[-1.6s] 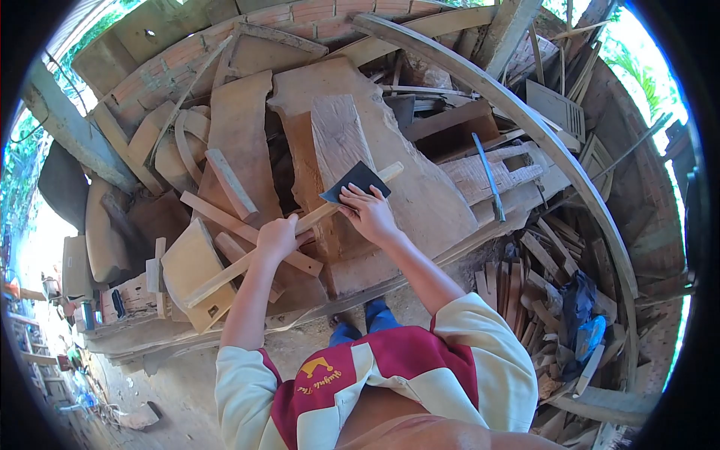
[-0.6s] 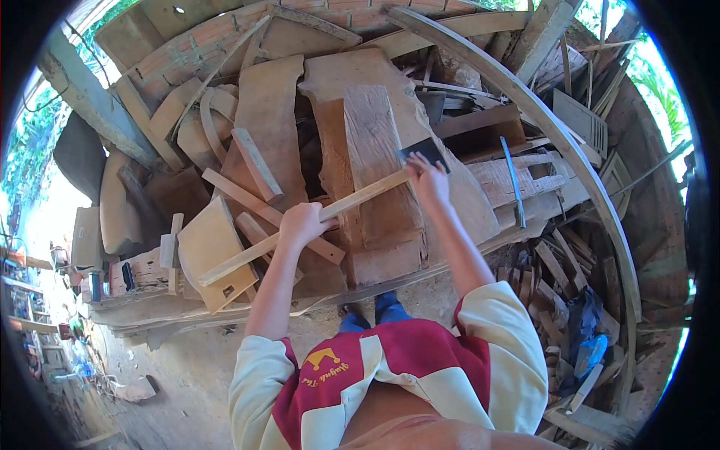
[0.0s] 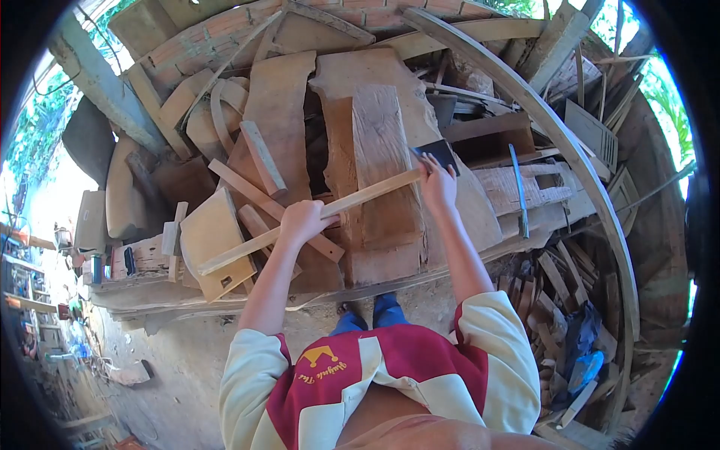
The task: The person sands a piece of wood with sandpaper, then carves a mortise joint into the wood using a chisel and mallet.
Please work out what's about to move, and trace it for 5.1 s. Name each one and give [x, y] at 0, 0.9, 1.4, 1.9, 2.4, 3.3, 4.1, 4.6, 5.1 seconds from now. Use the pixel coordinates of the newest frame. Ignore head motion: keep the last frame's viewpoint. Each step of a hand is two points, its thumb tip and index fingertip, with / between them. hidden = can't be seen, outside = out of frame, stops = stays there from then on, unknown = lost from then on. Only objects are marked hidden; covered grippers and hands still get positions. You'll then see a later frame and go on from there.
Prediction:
dark sandpaper sheet: [435, 156] [441, 162] [451, 144] [402, 163] [411, 156] [431, 153] [385, 168] [454, 179] [405, 184]
long pale wooden strip: [315, 214] [323, 211] [324, 192] [323, 193] [315, 195] [322, 194] [293, 202] [259, 198] [213, 236]
left hand: [338, 219]/[318, 216] [342, 219]/[324, 213] [342, 199]/[323, 189] [344, 201]/[318, 197] [342, 201]/[317, 197] [340, 201]/[318, 197] [337, 201]/[316, 196] [299, 193]/[271, 186] [222, 218]/[212, 226]
right hand: [420, 164]/[421, 160] [440, 168]/[440, 168] [447, 149]/[449, 140] [385, 181]/[386, 171] [395, 171]/[394, 163] [418, 163]/[419, 156] [377, 184]/[376, 175] [461, 169]/[463, 169] [406, 194]/[413, 184]

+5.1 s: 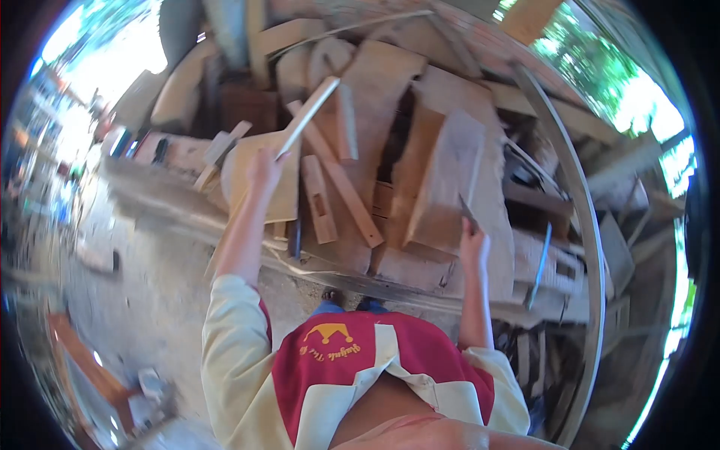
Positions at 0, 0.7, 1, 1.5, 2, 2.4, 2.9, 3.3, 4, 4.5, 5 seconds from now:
dark sandpaper sheet: [467, 210] [464, 209] [476, 152] [477, 126] [471, 230] [477, 186] [477, 123] [478, 194] [471, 140] [466, 116] [465, 235]
left hand: [288, 155]/[273, 158] [380, 214]/[381, 165] [442, 191]/[431, 152] [447, 160]/[432, 153] [443, 160]/[433, 155] [443, 161]/[432, 154] [444, 161]/[434, 153] [443, 159]/[434, 151] [441, 158]/[434, 156] stops
right hand: [465, 219]/[472, 214] [442, 220]/[446, 208] [461, 152]/[462, 145] [462, 126]/[461, 123] [453, 246]/[455, 234] [460, 193]/[462, 184] [462, 117]/[463, 115] [463, 203]/[462, 194] [456, 144]/[455, 139] [453, 111]/[452, 108] [447, 246]/[450, 235]

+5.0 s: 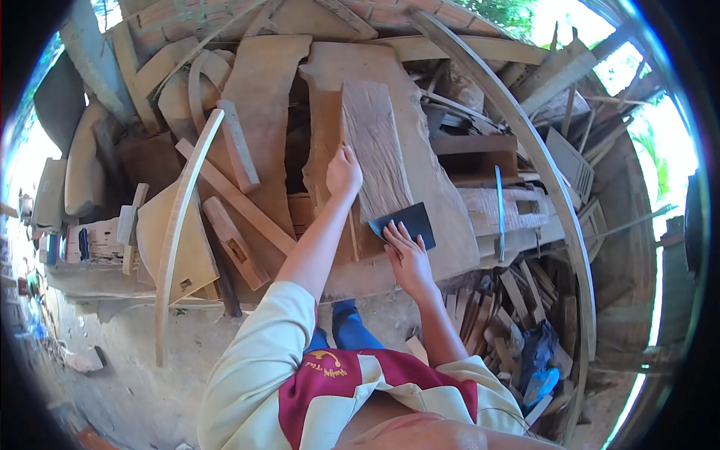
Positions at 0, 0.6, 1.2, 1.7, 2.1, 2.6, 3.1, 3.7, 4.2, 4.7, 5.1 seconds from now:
dark sandpaper sheet: [405, 225] [370, 105] [363, 123] [395, 248] [384, 142] [361, 81] [422, 202] [401, 121] [386, 94] [428, 236] [415, 206]
left hand: [348, 146]/[344, 148] [345, 147]/[341, 146] [340, 153]/[341, 151] [348, 201]/[349, 201] [348, 195]/[337, 182] [373, 198]/[365, 172] [365, 199]/[352, 176] stops
right hand: [388, 246]/[388, 231] [348, 112]/[349, 106] [346, 138]/[343, 129] [376, 273]/[373, 252] [361, 156]/[360, 141] [338, 85]/[338, 77] [403, 228]/[399, 207] [379, 132]/[378, 120] [367, 97]/[365, 90] [413, 260]/[408, 237] [392, 224]/[387, 205]

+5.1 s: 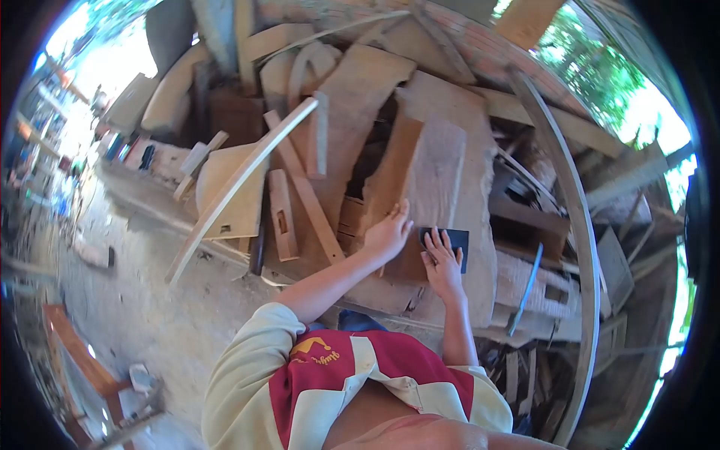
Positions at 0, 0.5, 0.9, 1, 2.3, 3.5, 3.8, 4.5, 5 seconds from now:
dark sandpaper sheet: [448, 246] [417, 154] [322, 201] [309, 199] [313, 211] [301, 218] stops
long pale wooden strip: [231, 188] [231, 188] [231, 188] [231, 188] [250, 174] [238, 179] stops
short wood piece with mortise: [282, 215] [282, 215] [282, 215] [282, 215] [281, 215] [426, 226] [429, 234] [433, 239] [424, 246]
left hand: [407, 221]/[402, 199] [389, 226]/[383, 204] [255, 257]/[254, 254] [202, 247]/[200, 245] [200, 238]/[191, 226] [278, 229]/[268, 213] [417, 285]/[410, 238] [430, 276]/[430, 237] [396, 217]/[400, 242]
right hand: [423, 255]/[426, 237] [413, 165]/[412, 155] [315, 225]/[305, 214] [296, 223]/[289, 210] [276, 255]/[300, 222] [428, 280]/[432, 255] [436, 287]/[433, 265] [421, 289]/[422, 268] [462, 267]/[479, 249]

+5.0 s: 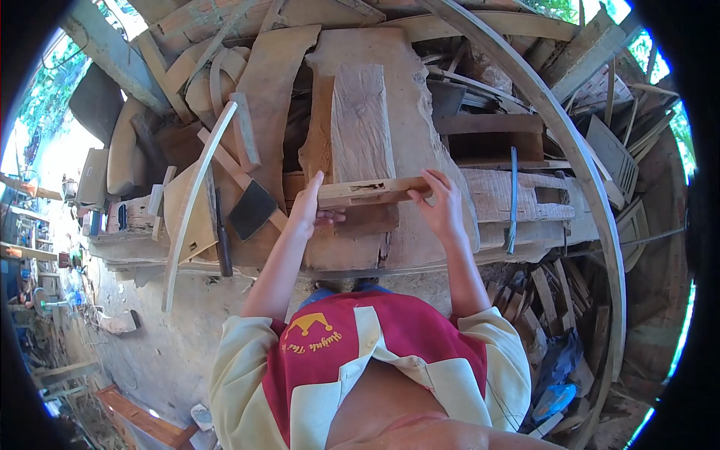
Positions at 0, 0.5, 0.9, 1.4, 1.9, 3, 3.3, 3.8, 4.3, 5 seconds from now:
chisel with dark handle: [222, 240] [222, 240] [222, 240] [229, 245] [228, 227] [297, 152] [326, 140] [346, 124] [326, 125] [317, 130]
left hand: [319, 173]/[338, 196] [318, 185]/[317, 202] [270, 225]/[271, 231] [234, 268]/[223, 275] [217, 248]/[224, 259] [270, 150]/[265, 132] [318, 129]/[312, 112] [351, 124]/[332, 105] [314, 150]/[297, 136] [303, 158]/[285, 147]
right hand: [411, 197]/[422, 173] [410, 170]/[419, 160] [420, 167]/[428, 155] [330, 163]/[330, 144] [356, 172]/[357, 155] [466, 203]/[488, 188] [472, 208]/[495, 193] [462, 206]/[482, 190] [266, 224]/[263, 208] [249, 168]/[263, 165]

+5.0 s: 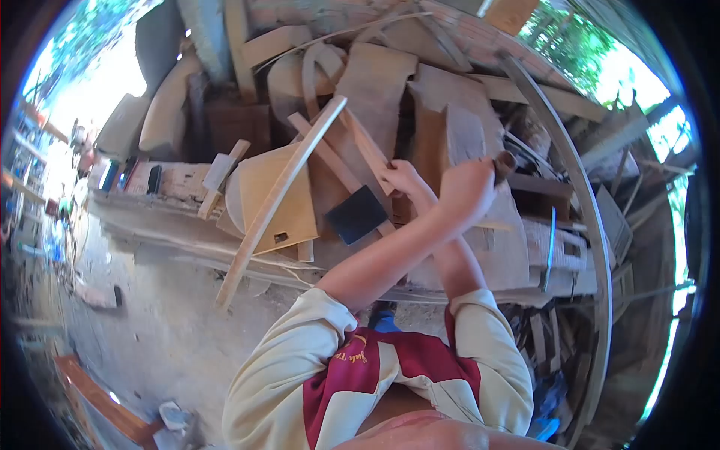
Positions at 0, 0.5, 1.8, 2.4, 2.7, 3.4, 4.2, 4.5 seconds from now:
chisel with dark handle: [498, 171] [508, 181] [514, 172] [518, 175] [506, 170] [506, 172] [505, 180] [502, 178]
thick wooden bar mallet: [368, 150] [460, 277] [581, 150] [582, 151] [602, 152] [597, 144] [557, 179] [549, 176]
left hand: [502, 191]/[484, 176] [519, 191]/[493, 169] [534, 171]/[516, 174] [530, 182]/[519, 175] [518, 173]/[509, 168] [519, 179]/[509, 174] stops
right hand: [377, 174]/[383, 175] [466, 336]/[456, 305] [582, 210]/[603, 177] [585, 217]/[607, 180] [596, 213]/[613, 174] [594, 197]/[605, 156] [588, 231]/[591, 191] [573, 239]/[578, 202]

